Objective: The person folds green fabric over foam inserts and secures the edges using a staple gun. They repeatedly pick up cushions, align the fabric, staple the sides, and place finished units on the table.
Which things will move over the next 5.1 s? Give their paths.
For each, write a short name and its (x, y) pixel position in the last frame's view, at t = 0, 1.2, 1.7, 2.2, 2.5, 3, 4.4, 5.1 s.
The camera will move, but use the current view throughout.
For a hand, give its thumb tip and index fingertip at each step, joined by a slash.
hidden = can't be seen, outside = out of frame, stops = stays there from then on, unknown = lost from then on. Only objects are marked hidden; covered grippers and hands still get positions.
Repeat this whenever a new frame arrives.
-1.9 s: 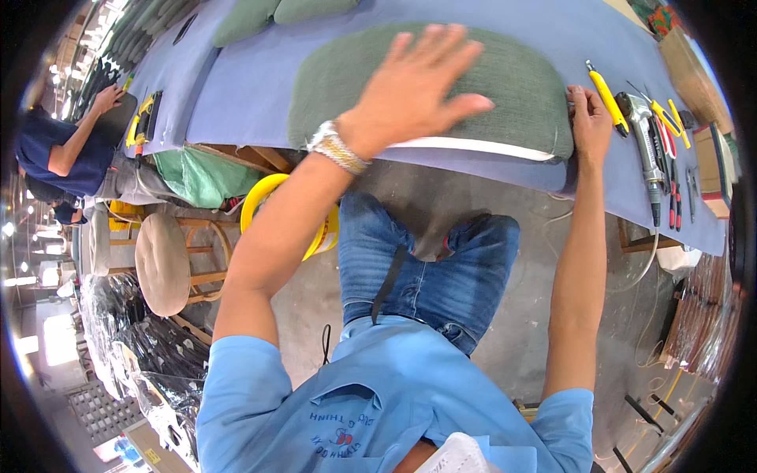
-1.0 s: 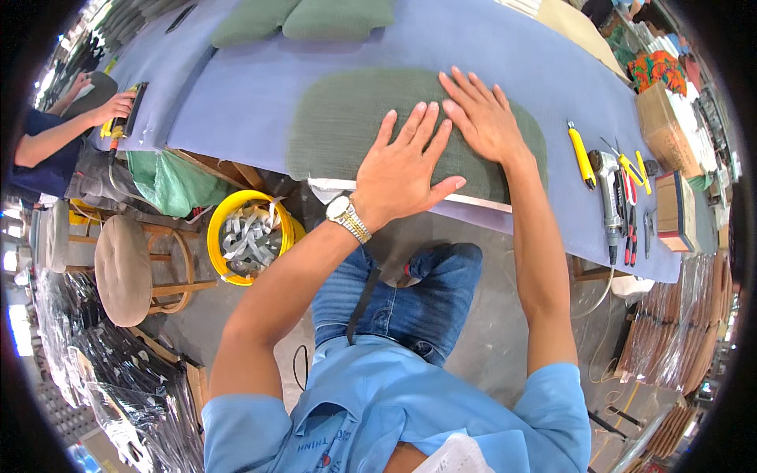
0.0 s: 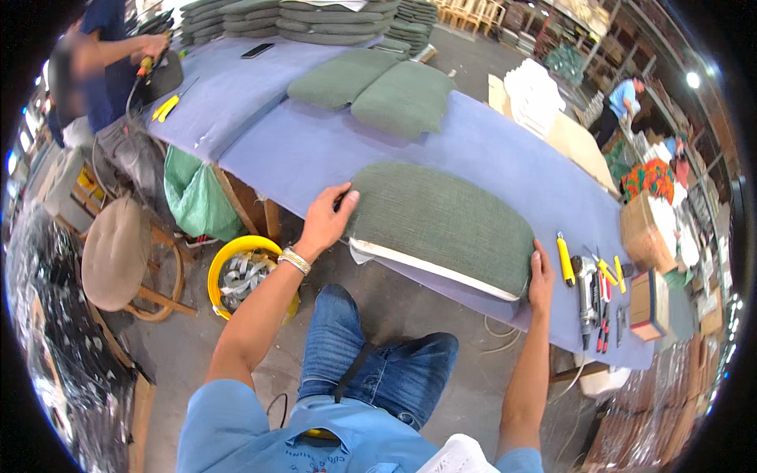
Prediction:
green fabric-covered cushion: (403, 99) (453, 169) (424, 189) (446, 213) (470, 191) (474, 218) (436, 208) (459, 203)
left hand: (353, 193)/(345, 186) (358, 176)/(378, 136) (336, 234)/(346, 175) (357, 237)/(372, 175) (382, 204)/(378, 159) (369, 217)/(375, 160) (349, 143)/(361, 119) (364, 141)/(371, 110)
right hand: (535, 253)/(535, 241) (541, 220)/(532, 223) (546, 170)/(526, 168) (602, 205)/(576, 196) (619, 209)/(615, 201) (379, 190)/(378, 161) (380, 141)/(374, 129) (416, 178)/(384, 152)

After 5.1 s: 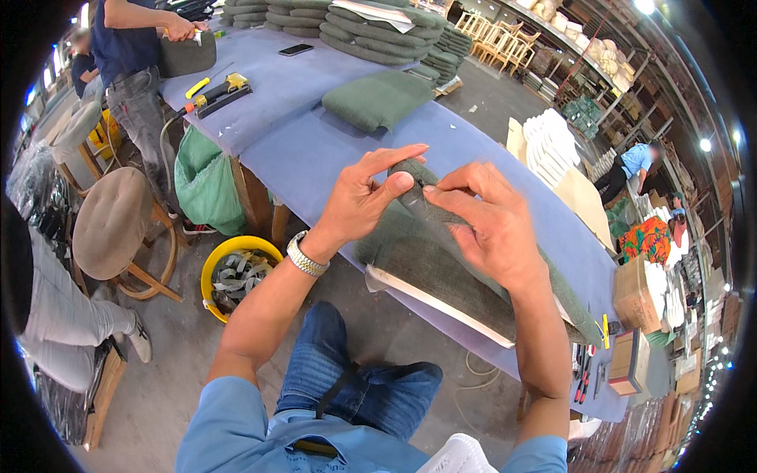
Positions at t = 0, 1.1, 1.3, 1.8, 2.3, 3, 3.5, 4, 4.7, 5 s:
green fabric-covered cushion: (497, 260) (512, 284) (521, 280) (523, 276) (513, 283) (475, 289) (472, 267) (470, 275) (455, 277) (516, 289)
left hand: (412, 178)/(421, 147) (444, 286)/(462, 230) (441, 285)/(455, 233) (435, 282)/(445, 235) (413, 292)/(428, 226) (403, 225)/(410, 170) (411, 210)/(413, 171) (392, 210)/(397, 173) (400, 198)/(400, 167) (420, 167)/(396, 165)
right hand: (455, 224)/(434, 196) (493, 265)/(480, 244) (483, 269)/(478, 251) (458, 278)/(456, 264) (449, 278)/(446, 259) (424, 232)/(433, 196) (428, 197)/(442, 183) (416, 203)/(420, 185) (550, 275)/(558, 253) (583, 358)/(575, 334)

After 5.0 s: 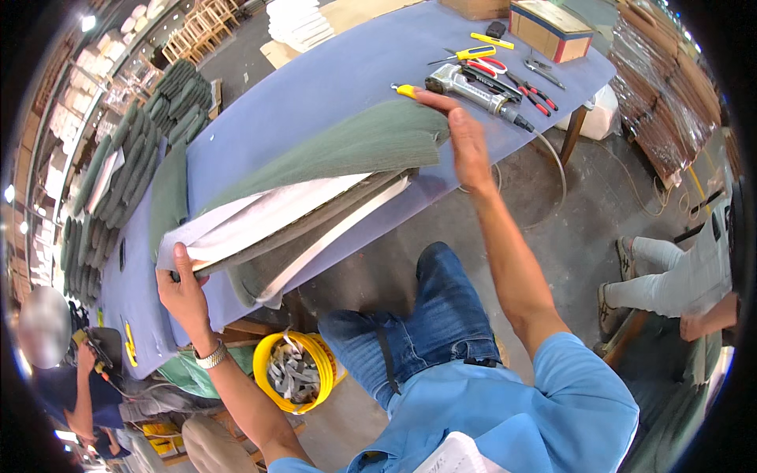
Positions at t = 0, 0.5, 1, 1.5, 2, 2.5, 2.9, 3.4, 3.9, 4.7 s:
green fabric-covered cushion: (307, 180) (280, 171) (310, 195) (320, 205) (331, 220) (330, 218) (302, 194) (250, 213) (265, 214) (339, 229)
left hand: (176, 245)/(183, 251) (167, 269)/(135, 248) (357, 156)/(367, 104) (375, 131)/(382, 105) (403, 121)/(410, 104) (412, 130)/(434, 89) (339, 128)/(323, 52) (318, 141)/(326, 107) (348, 174)/(367, 142) (217, 320)/(206, 308)
right hand: (456, 105)/(422, 103) (418, 56)/(376, 80) (416, 72)/(369, 97) (424, 86)/(384, 97) (437, 103)/(403, 107) (443, 100)/(408, 111) (412, 56)/(351, 90) (384, 40)/(333, 87) (390, 63)/(352, 99) (461, 128)/(429, 127)

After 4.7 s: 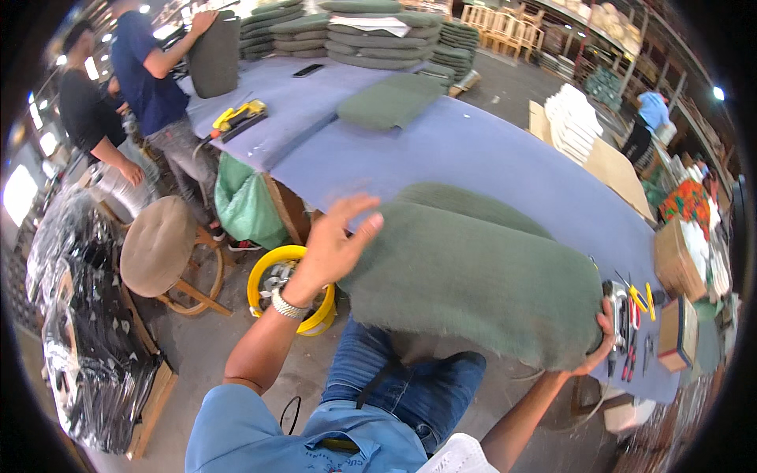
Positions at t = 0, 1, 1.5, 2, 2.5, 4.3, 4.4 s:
green fabric-covered cushion: (473, 281) (500, 71) (455, 127) stops
green fabric-covered cushion: (388, 102) (388, 102) (388, 102) (397, 89) (488, 120) (514, 251) (513, 253)
left hand: (378, 224)/(373, 203) (456, 78)/(440, 75) (400, 121)/(394, 140) (361, 87)/(367, 95) (380, 105)/(398, 116) (399, 190)/(396, 185) (398, 191)/(394, 187)
right hand: (610, 338)/(599, 316) (524, 244)/(532, 232) (533, 251)/(532, 245) (535, 255)/(531, 249) (543, 244)/(554, 229) (421, 192)/(432, 183) (421, 192)/(431, 185)

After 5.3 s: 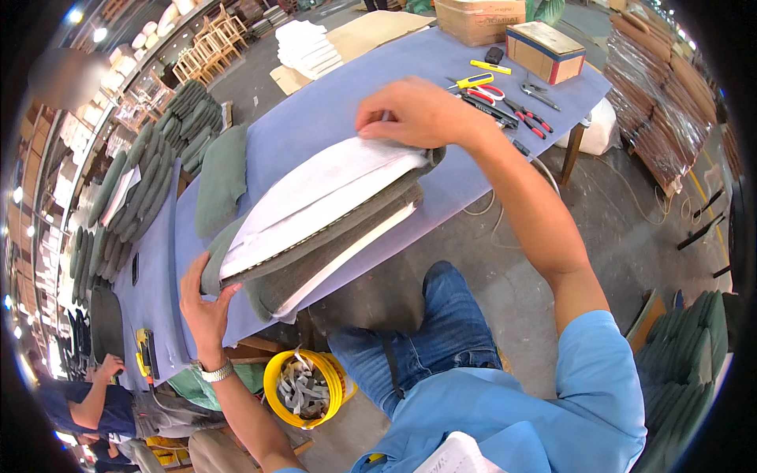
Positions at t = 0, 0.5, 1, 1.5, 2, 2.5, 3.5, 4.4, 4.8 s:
green fabric-covered cushion: (322, 210) (312, 211) (319, 197) (315, 194) (309, 195) (311, 198) (302, 177) (330, 248) (178, 204)
left hand: (237, 288)/(204, 258) (259, 278)/(183, 239) (275, 264)/(190, 230) (231, 273)/(207, 235) (222, 267)/(210, 236) (222, 266)/(213, 239) (182, 274)/(183, 250) (250, 303)/(263, 289) (160, 301)/(163, 301)
right hand: (362, 138)/(359, 133) (427, 125)/(429, 130) (426, 93)/(430, 112) (418, 85)/(427, 105) (414, 83)/(419, 101) (417, 85)/(427, 104) (419, 68)/(378, 98) (456, 128)/(442, 131) (268, 92)/(264, 87)

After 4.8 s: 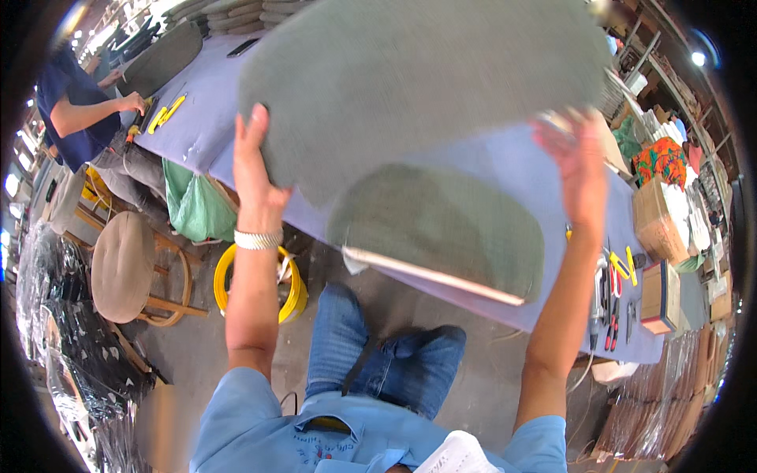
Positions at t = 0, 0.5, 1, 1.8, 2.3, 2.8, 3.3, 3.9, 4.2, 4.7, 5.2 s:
green fabric-covered cushion: (419, 95) (419, 95) (460, 74) (501, 95) (530, 107) (517, 112) (422, 73) (404, 84) (403, 85) hidden hidden
green fabric-covered cushion: (420, 77) (337, 66) (342, 64) (342, 64) (342, 64) (342, 64) (342, 64) (342, 64) (342, 64) hidden hidden
left hand: (264, 110)/(257, 108) (291, 85)/(268, 92) (354, 115)/(389, 92) (308, 52)/(313, 60) (381, 113)/(371, 105) (438, 134)/(458, 98) (379, 87)/(369, 102) (365, 88)/(357, 102) (367, 143)/(355, 133) (355, 169)/(355, 159) (379, 172)/(371, 159)
right hand: (583, 132)/(566, 110) (417, 172)/(420, 161) (412, 169)/(413, 160) (508, 135)/(481, 140) (517, 135)/(496, 126) (544, 151)/(526, 126) (489, 145)/(479, 130) (482, 152)/(472, 143) (491, 142)/(484, 136) (506, 244)/(516, 227) (506, 248)/(519, 231)

